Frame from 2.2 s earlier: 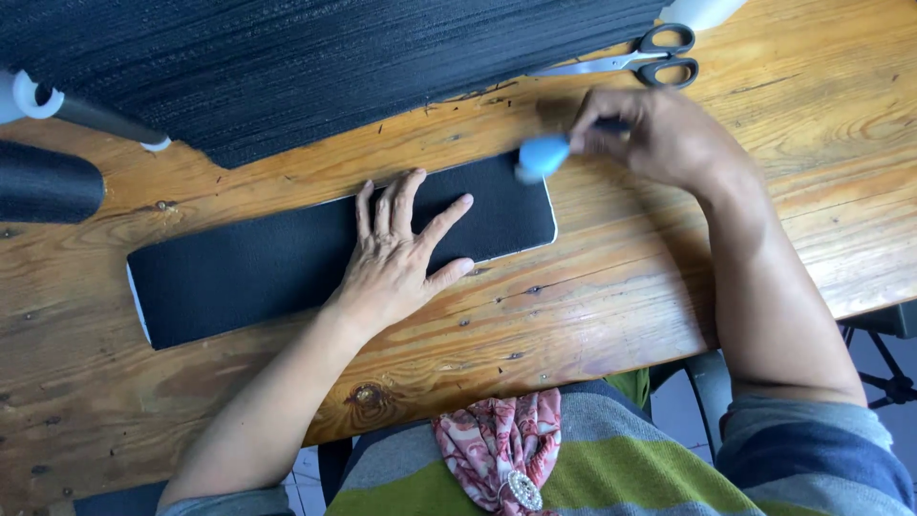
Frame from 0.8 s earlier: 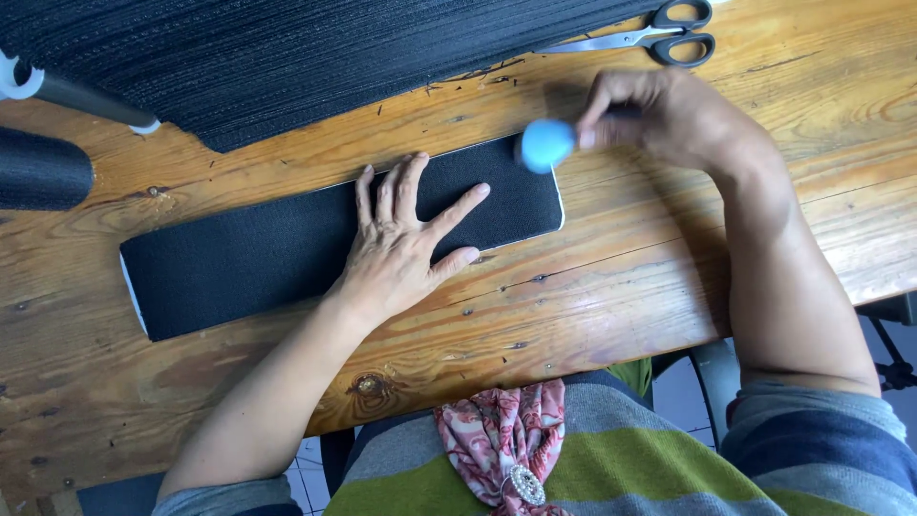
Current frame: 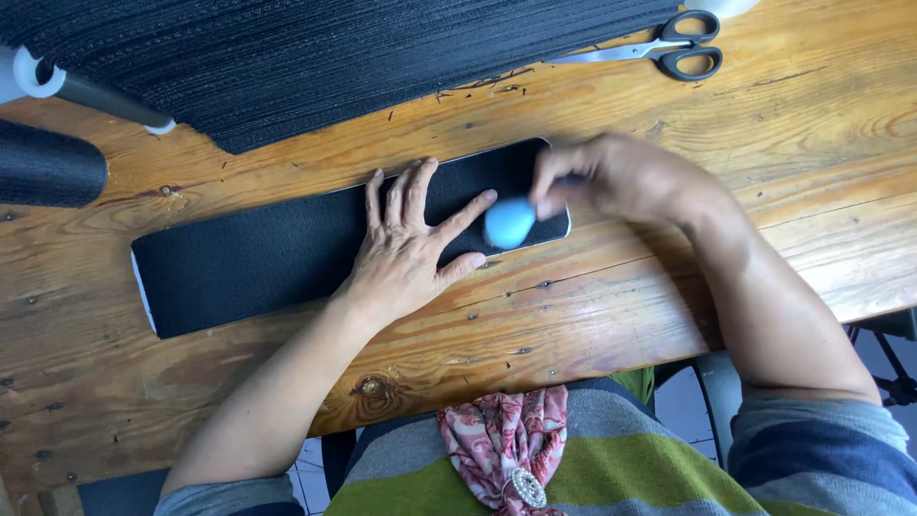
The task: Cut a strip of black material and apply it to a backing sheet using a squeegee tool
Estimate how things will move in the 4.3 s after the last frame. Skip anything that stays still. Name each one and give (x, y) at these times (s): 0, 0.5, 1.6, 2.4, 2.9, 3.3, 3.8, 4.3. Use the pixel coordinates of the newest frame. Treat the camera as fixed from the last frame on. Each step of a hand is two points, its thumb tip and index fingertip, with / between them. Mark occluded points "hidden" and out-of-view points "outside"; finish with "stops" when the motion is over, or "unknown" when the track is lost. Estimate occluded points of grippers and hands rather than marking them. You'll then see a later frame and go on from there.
light blue brush: (530, 212) (553, 151) (614, 142) (581, 113) (558, 137) (547, 157) (501, 211) (521, 142)
left hand: (481, 256)/(490, 194) (476, 258)/(471, 182) (478, 257)/(472, 181) (479, 255)/(473, 181) (479, 256)/(472, 181) (469, 260)/(462, 169) (480, 263)/(457, 154) (484, 265)/(458, 156)
right hand: (543, 211)/(534, 209) (576, 162)/(561, 161) (620, 121)/(606, 135) (594, 89)/(581, 100) (563, 117)/(549, 133) (573, 148)/(544, 153) (497, 202)/(489, 211) (534, 123)/(513, 134)

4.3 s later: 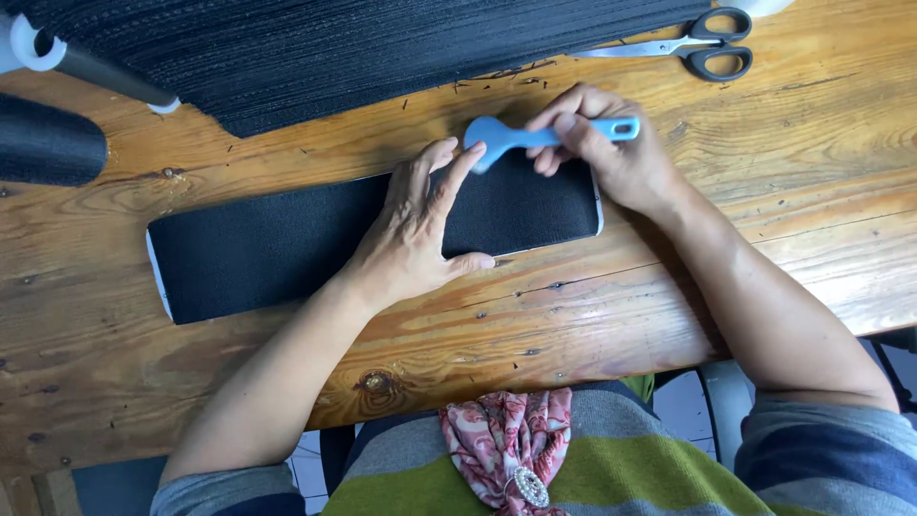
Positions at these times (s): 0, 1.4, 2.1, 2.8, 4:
light blue brush: (542, 138) (551, 149) (570, 200) (555, 209) (543, 181)
black fabric strip: (372, 234) (386, 235) (419, 212) (423, 207) (454, 203)
white printed backing sheet: (375, 236) (389, 237) (423, 212) (426, 208) (458, 203)
left hand: (495, 263)/(474, 150) (511, 263)/(493, 156) (453, 261)/(417, 168) (458, 257)/(423, 166) (493, 251)/(456, 161)
right hand: (557, 119)/(532, 129) (561, 130)/(539, 151) (578, 181)/(562, 205) (560, 193)/(552, 223) (563, 169)/(538, 185)

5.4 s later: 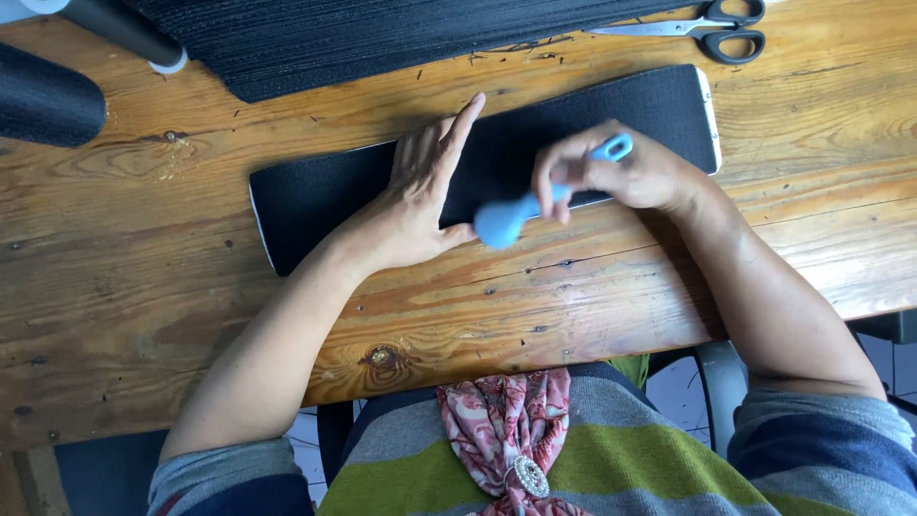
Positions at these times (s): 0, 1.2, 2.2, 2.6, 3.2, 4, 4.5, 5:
light blue brush: (542, 201) (553, 136) (532, 154) (511, 128) (482, 164) (490, 132) (490, 136) (458, 225)
black fabric strip: (481, 166) (506, 169) (553, 165) (552, 161) (563, 161) (562, 150) (562, 149) (566, 161)
white printed backing sheet: (486, 169) (509, 172) (557, 168) (557, 163) (568, 164) (563, 155) stops
left hand: (482, 236)/(474, 103) (412, 244)/(387, 143) (460, 240)/(436, 140) (459, 241)/(429, 142) (477, 252)/(421, 116) (363, 205)/(330, 156) (351, 190)/(338, 185) (356, 189)/(338, 186)
right hand: (552, 177)/(547, 210) (592, 118)/(551, 146) (545, 136)/(529, 158) (542, 113)/(527, 139) (503, 148)/(483, 173) (511, 117)/(490, 136) (509, 124)/(488, 142) (465, 214)/(453, 231)

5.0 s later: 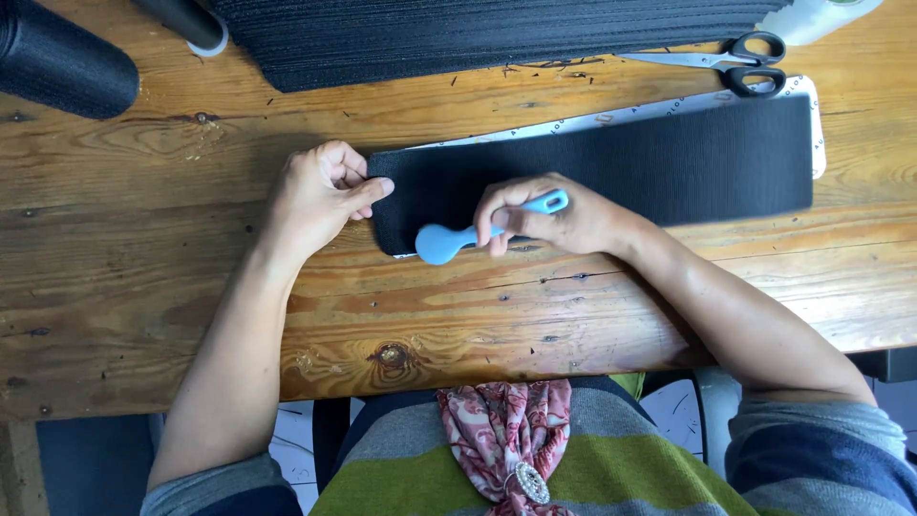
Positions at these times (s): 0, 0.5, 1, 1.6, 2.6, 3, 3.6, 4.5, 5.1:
light blue brush: (487, 229) (447, 199) (450, 178) (447, 181) (447, 248) (442, 213) (516, 141) (503, 130) (464, 180)
black fabric strip: (593, 178) (588, 180) (595, 166) (593, 166) (588, 165) (588, 165) (547, 166) (545, 165) (556, 168)
white printed backing sheet: (599, 168) (599, 168) (599, 168) (599, 168) (599, 168) (599, 168) (557, 169) (552, 166) (559, 160)
left hand: (386, 187)/(368, 182) (384, 186)/(368, 181) (382, 186)/(372, 187) (383, 196)/(368, 190) (365, 167)/(371, 176) (364, 158)/(372, 173) (337, 177)/(326, 172) (363, 178)/(346, 128) (352, 164)/(346, 147)
right hand: (496, 220)/(481, 235) (456, 203)/(439, 210) (467, 182)/(447, 192) (461, 178)/(440, 184) (457, 246)/(433, 249) (456, 216)/(437, 219) (526, 129)/(503, 138) (518, 123)/(495, 127) (481, 180)/(458, 183)

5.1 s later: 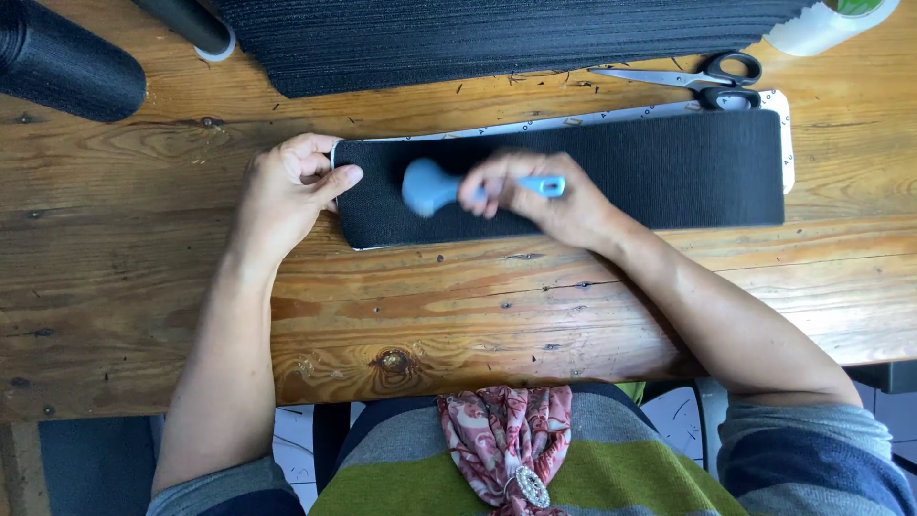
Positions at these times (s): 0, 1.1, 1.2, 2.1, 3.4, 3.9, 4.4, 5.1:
light blue brush: (470, 188) (512, 151) (535, 123) (533, 210) (567, 230) (598, 187) (609, 150) (624, 153)
black fabric strip: (562, 175) (532, 173) (523, 171) (508, 175) (480, 197) (467, 202) (441, 198) (421, 205)
white printed backing sheet: (566, 169) (543, 178) (532, 177) (523, 177) (497, 201) (485, 209) (459, 210) (441, 212)
left hand: (358, 170)/(353, 152) (335, 173)/(327, 149) (322, 170)/(313, 148) (445, 234)/(439, 172) (456, 247)/(457, 174) (440, 254)/(441, 180) (414, 254)/(406, 176) (452, 256)/(451, 163)
right hand: (488, 189)/(464, 191) (527, 145)/(515, 159) (557, 105)/(531, 121) (540, 201)/(520, 215) (574, 225)/(559, 243) (631, 185)/(588, 196) (629, 141)/(605, 154) (642, 142)/(617, 158)

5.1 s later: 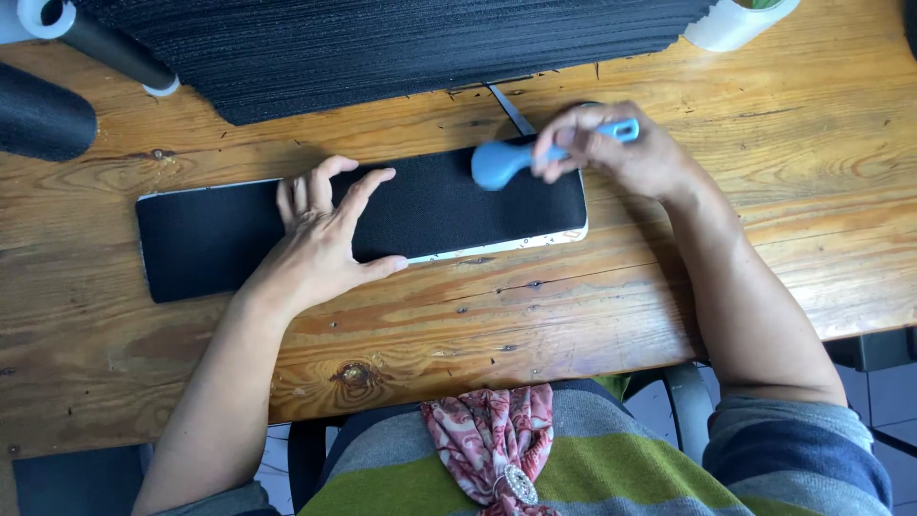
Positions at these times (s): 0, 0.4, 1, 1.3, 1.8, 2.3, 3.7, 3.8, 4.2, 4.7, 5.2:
light blue brush: (545, 152) (561, 174) (575, 168) (606, 102) (645, 98) (567, 198) (594, 136) (600, 177) (602, 177) (622, 112) (608, 153)
black fabric strip: (364, 216) (351, 218) (346, 225) (340, 225) (339, 225) (343, 222) (353, 214) stops
white printed backing sheet: (365, 219) (355, 220) (346, 221) (357, 214) stops
black-handled scissors: (527, 133) (527, 133) (527, 133) (527, 133) (627, 132) (710, 91) stops
left hand: (401, 264)/(388, 175) (388, 269)/(375, 168) (379, 275)/(366, 175) (375, 277)/(363, 178) (376, 276)/(363, 177) (381, 271)/(367, 171) (391, 260)/(369, 163) stops
right hand: (559, 140)/(541, 157) (572, 161)/(557, 182) (585, 158)/(569, 176) (628, 88)/(600, 106) (642, 89)/(624, 108) (571, 194)/(554, 213) (603, 115)/(587, 137) (609, 159)/(596, 184) (609, 159)/(601, 186) (635, 92)/(615, 108) (619, 136)/(602, 155)

